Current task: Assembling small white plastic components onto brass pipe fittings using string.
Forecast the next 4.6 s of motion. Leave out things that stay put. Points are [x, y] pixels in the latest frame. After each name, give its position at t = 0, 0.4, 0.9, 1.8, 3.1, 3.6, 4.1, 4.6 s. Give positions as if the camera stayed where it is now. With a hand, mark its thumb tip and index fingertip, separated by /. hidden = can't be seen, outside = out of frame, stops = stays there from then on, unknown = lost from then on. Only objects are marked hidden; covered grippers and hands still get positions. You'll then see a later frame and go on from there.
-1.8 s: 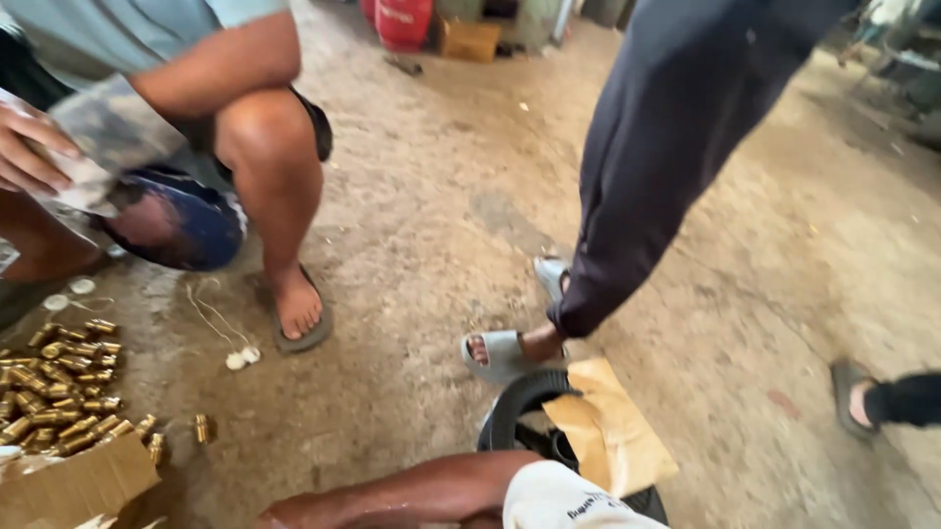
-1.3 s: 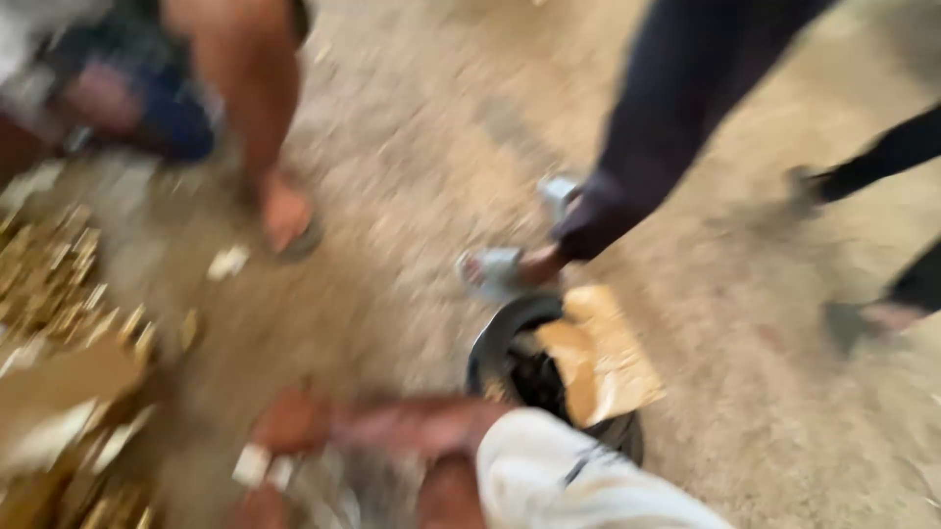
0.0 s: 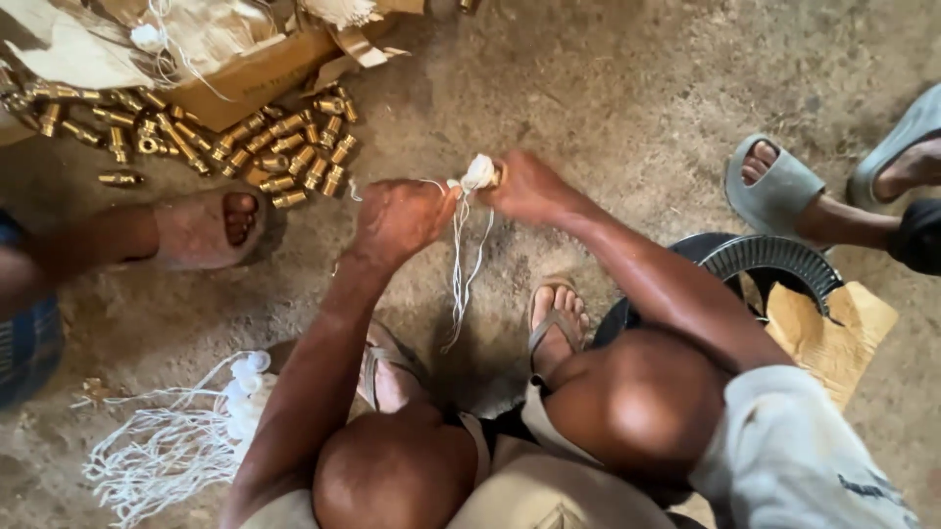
brass pipe fitting: [498, 175] [483, 166] [492, 163] [510, 156] [502, 177] [501, 181] [519, 154] [509, 68]
white plastic cap with string: [479, 170] [470, 166] [471, 179] [357, 166] [418, 206] [419, 205] [431, 200] [442, 204]
left hand: [456, 194]/[436, 209] [467, 200]/[457, 221] [479, 182]/[464, 168] [414, 205]/[426, 221] [481, 339]/[475, 334] [469, 336]/[460, 339] [433, 213]/[428, 197] [424, 241]/[427, 230]
right hand: [467, 196]/[472, 185] [491, 163]/[489, 160] [464, 219]/[463, 220] [485, 173]/[498, 174] [480, 199]/[501, 159] [480, 202]/[501, 168] [498, 158]/[504, 161] outside

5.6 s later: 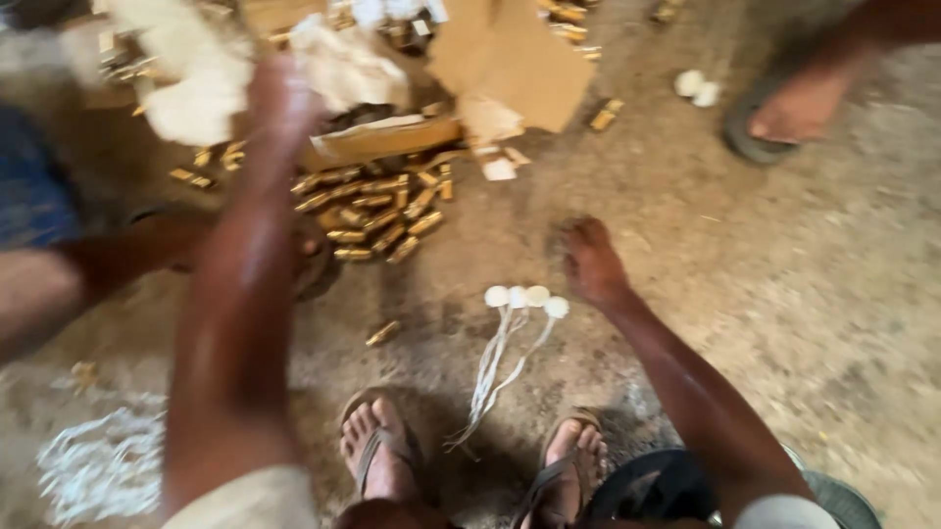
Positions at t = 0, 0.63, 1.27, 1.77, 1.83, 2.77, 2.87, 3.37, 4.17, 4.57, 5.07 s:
brass fitting with white cap and string: hidden hidden [304, 338] [461, 239] [475, 239] [616, 268] [644, 269] [865, 361] outside outside [742, 301]
left hand: [307, 88]/[307, 87] outside [227, 148]/[257, 180] [264, 230]/[286, 224] [281, 240]/[300, 234] [442, 308]/[458, 292] [454, 311]/[470, 292] [422, 284]/[415, 239] [522, 270]/[531, 249] [431, 211]/[445, 207] [485, 239]/[491, 231]
right hand: [574, 257]/[565, 230] [582, 244]/[574, 223] [386, 264]/[397, 160] [445, 229]/[443, 193] [455, 231]/[462, 193] [592, 267]/[585, 223] [614, 267]/[609, 227] [882, 459]/[902, 413] outside outside [776, 368]/[785, 363]

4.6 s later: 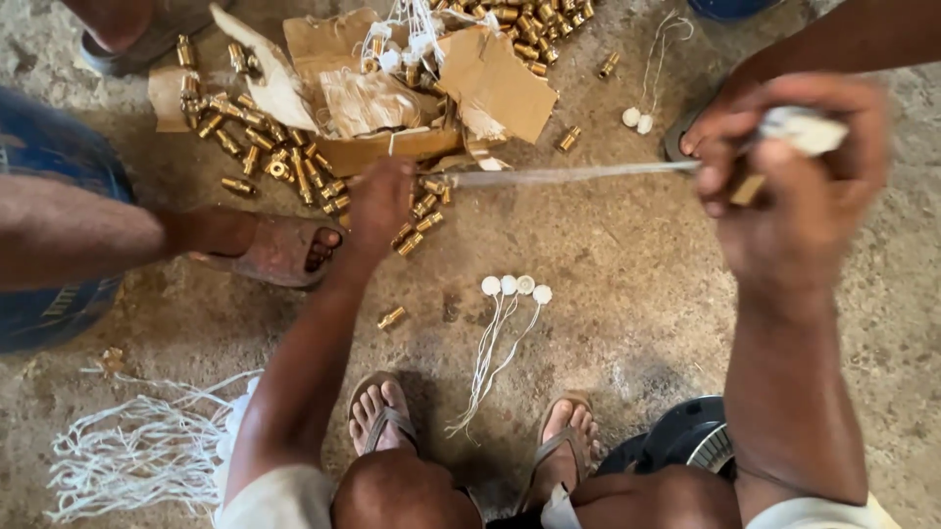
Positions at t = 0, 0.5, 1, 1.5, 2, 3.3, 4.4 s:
brass fitting with white cap and string: [787, 147] [656, 180] [715, 147] [728, 138] [599, 177] [551, 192] [538, 229]
left hand: [437, 173]/[447, 173] [479, 189]/[483, 188] [470, 199]/[470, 185] [443, 196]/[443, 202] [446, 214]/[454, 203] [416, 220]/[419, 217] [429, 250]/[431, 251]
right hand: [750, 131]/[754, 110] [665, 171]/[664, 154] [697, 132]/[706, 127] [713, 123]/[721, 120] [568, 168]/[571, 168] [529, 190]/[526, 203] [520, 232]/[513, 210]

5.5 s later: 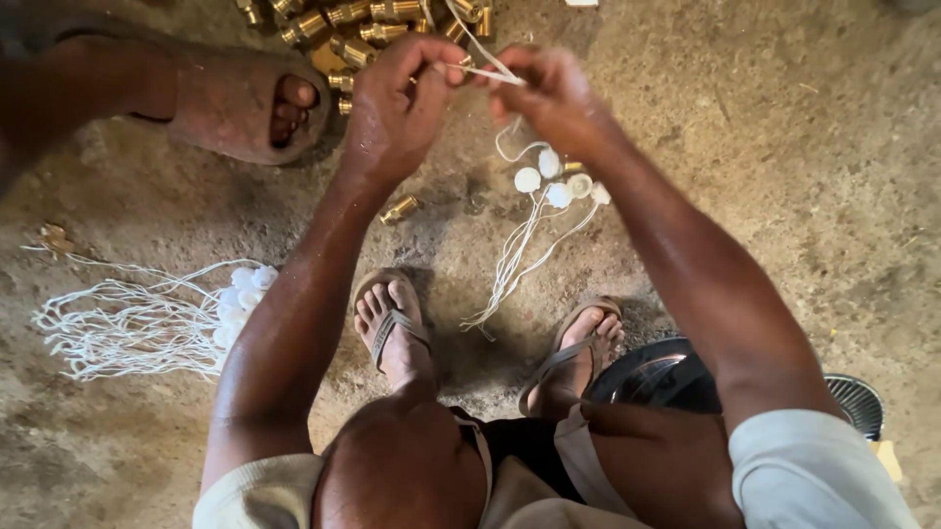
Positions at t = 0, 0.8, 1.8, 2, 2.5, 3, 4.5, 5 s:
brass fitting with white cap and string: [556, 163] [566, 151] [554, 151] [560, 153] [564, 154] [582, 139] [448, 285] [440, 260]
left hand: [438, 70]/[456, 71] [477, 94]/[484, 76] [494, 70]/[500, 74] [495, 69]/[502, 73] [484, 70]/[488, 69] [466, 79]/[464, 57] [472, 227]/[450, 252] [452, 218]/[445, 240]
right hand: [491, 82]/[477, 79] [527, 80]/[512, 68] [521, 92]/[511, 89] [524, 90]/[515, 90] [531, 80]/[521, 87] [548, 49]/[544, 48] [481, 65]/[481, 6] [517, 63]/[513, 8]

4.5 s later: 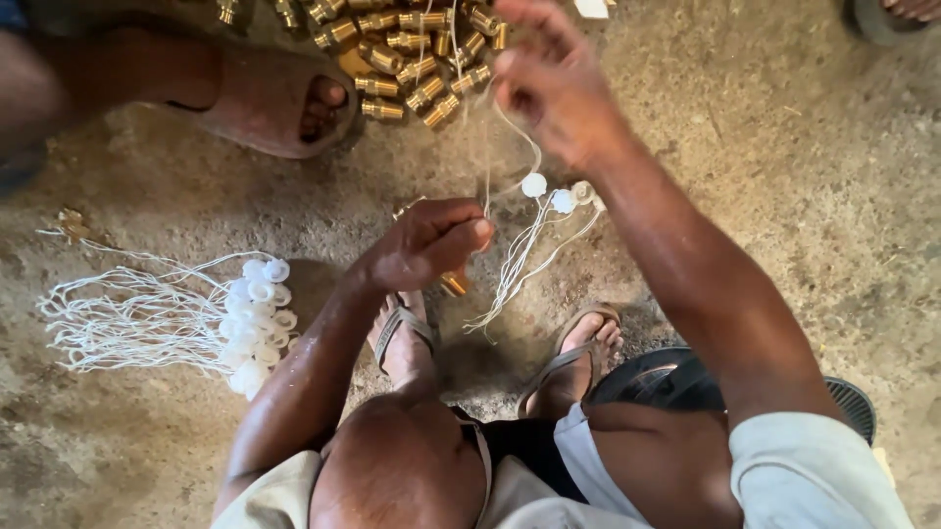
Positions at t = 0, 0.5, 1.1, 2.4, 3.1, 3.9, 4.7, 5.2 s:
brass fitting with white cap and string: [453, 279] [446, 256] hidden [424, 244] [427, 214] [430, 178] [435, 180] [437, 181]
left hand: [477, 223]/[456, 247] [458, 216]/[450, 238] [501, 253]/[485, 274] [430, 207]/[426, 230] [429, 185]/[435, 197] [466, 152]/[470, 148] [453, 140]/[459, 132] [463, 169]/[462, 152]
right hand: [491, 76]/[492, 26] [524, 75]/[521, 28] [498, 108]/[491, 83] [504, 105]/[490, 100] [528, 76]/[518, 77] [502, 100]/[493, 101] [496, 99]/[479, 105] [496, 98]/[477, 112]

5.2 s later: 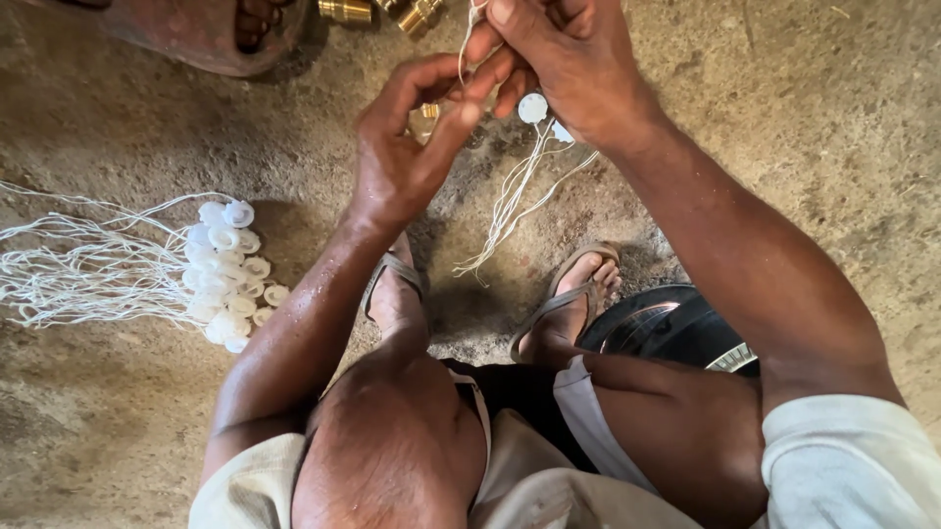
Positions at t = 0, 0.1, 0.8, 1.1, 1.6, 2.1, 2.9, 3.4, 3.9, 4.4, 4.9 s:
brass fitting with white cap and string: [429, 110] [427, 108] [430, 86] [434, 85] [420, 107] [406, 128] [436, 74] [426, 86] [416, 97] [419, 81] [414, 75]
left hand: [461, 94]/[458, 71] [464, 92]/[460, 73] [396, 18]/[401, 32] [418, 14]/[421, 21] [449, 81]/[475, 59] [438, 88]/[453, 80] [412, 58]/[423, 57] [421, 66]/[418, 57] [442, 87]/[438, 72] [420, 147]/[423, 93] [501, 195]/[468, 99]
right hand: outside/[479, 14] outside/[480, 17] outside outside [501, 3]/[477, 1] [496, 11]/[476, 31] [493, 15]/[473, 23] [494, 17]/[464, 14] [490, 33]/[470, 30] [488, 74]/[479, 66] [495, 84]/[496, 73]

